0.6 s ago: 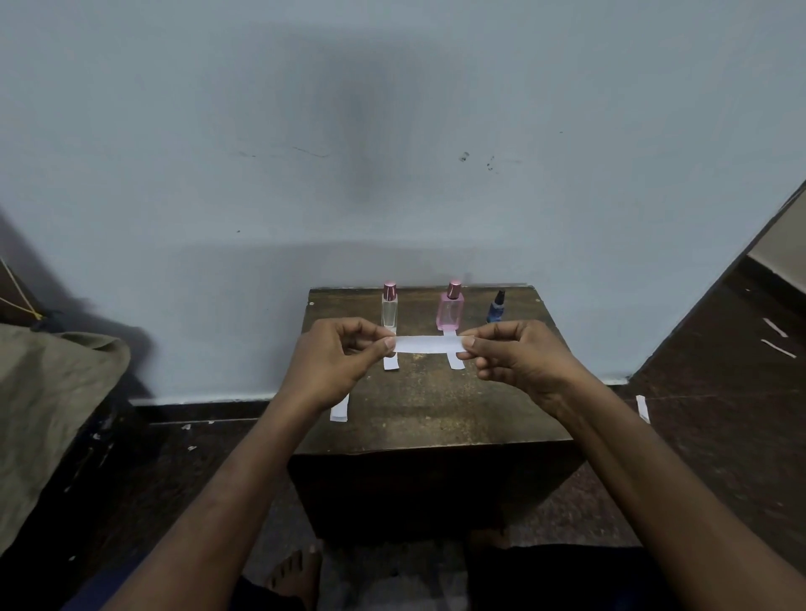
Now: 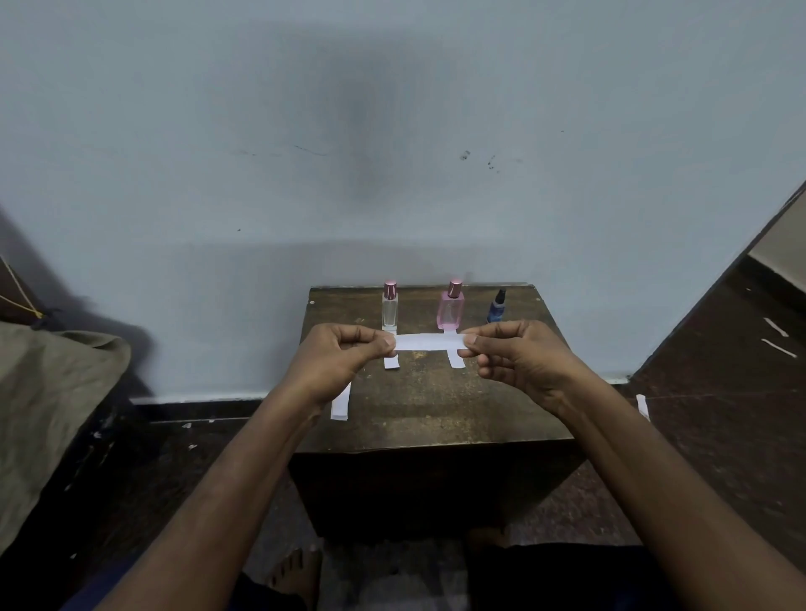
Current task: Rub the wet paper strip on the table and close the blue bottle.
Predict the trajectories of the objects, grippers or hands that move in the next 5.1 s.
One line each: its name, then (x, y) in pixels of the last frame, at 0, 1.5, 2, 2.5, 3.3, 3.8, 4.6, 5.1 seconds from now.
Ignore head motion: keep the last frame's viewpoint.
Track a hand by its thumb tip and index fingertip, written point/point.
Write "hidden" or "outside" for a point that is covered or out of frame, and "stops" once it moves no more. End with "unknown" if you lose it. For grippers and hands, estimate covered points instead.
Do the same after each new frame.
white paper strip: (428, 341) (480, 292) (459, 314) (494, 307) (497, 366) (512, 364) (521, 375) (510, 373)
left hand: (390, 338)/(390, 341) (460, 315)/(458, 317) (457, 316)/(452, 314) (469, 320)/(464, 319) (458, 349)/(456, 349) (492, 337)/(489, 336) (512, 336)/(505, 330) (508, 338)/(506, 330)
right hand: (468, 344)/(465, 344) (505, 360)/(510, 372) (503, 375)/(506, 383) (500, 373)/(506, 374) (500, 338)/(486, 368) (527, 383)/(524, 379) (514, 320)/(520, 314) (520, 316)/(521, 316)

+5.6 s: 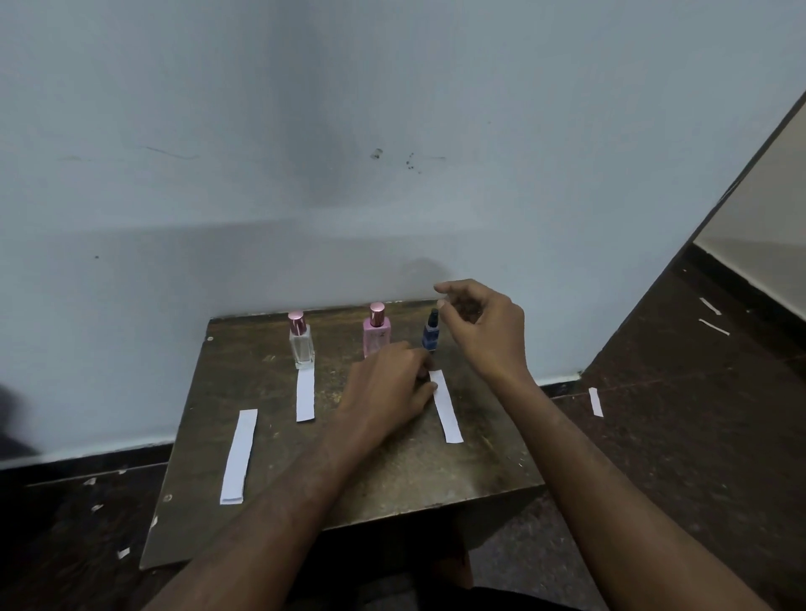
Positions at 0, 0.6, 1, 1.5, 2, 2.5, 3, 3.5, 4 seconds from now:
white paper strip: (446, 407) (446, 407) (446, 407) (447, 398) (451, 372) stops
small blue bottle: (431, 334) (431, 334) (428, 339) (460, 316) (467, 327) (447, 332) (444, 335) (448, 347) (448, 347)
small clear bottle cap: (442, 297) (429, 317) (448, 309) (474, 299) (480, 309) (455, 312) (449, 313) (452, 327) (452, 327)
left hand: (437, 375)/(431, 358) (430, 380)/(426, 366) (427, 381)/(426, 362) (444, 382)/(436, 350) (447, 356)/(438, 330) (449, 362)/(432, 345) (442, 359)/(434, 348) (383, 407)/(373, 382) (344, 507)/(300, 441)
right hand: (446, 303)/(440, 288) (432, 318)/(433, 310) (430, 325)/(431, 319) (466, 307)/(474, 296) (471, 316)/(477, 305) (449, 321)/(448, 306) (443, 324)/(457, 296) (437, 359)/(445, 343) (384, 467)/(419, 405)

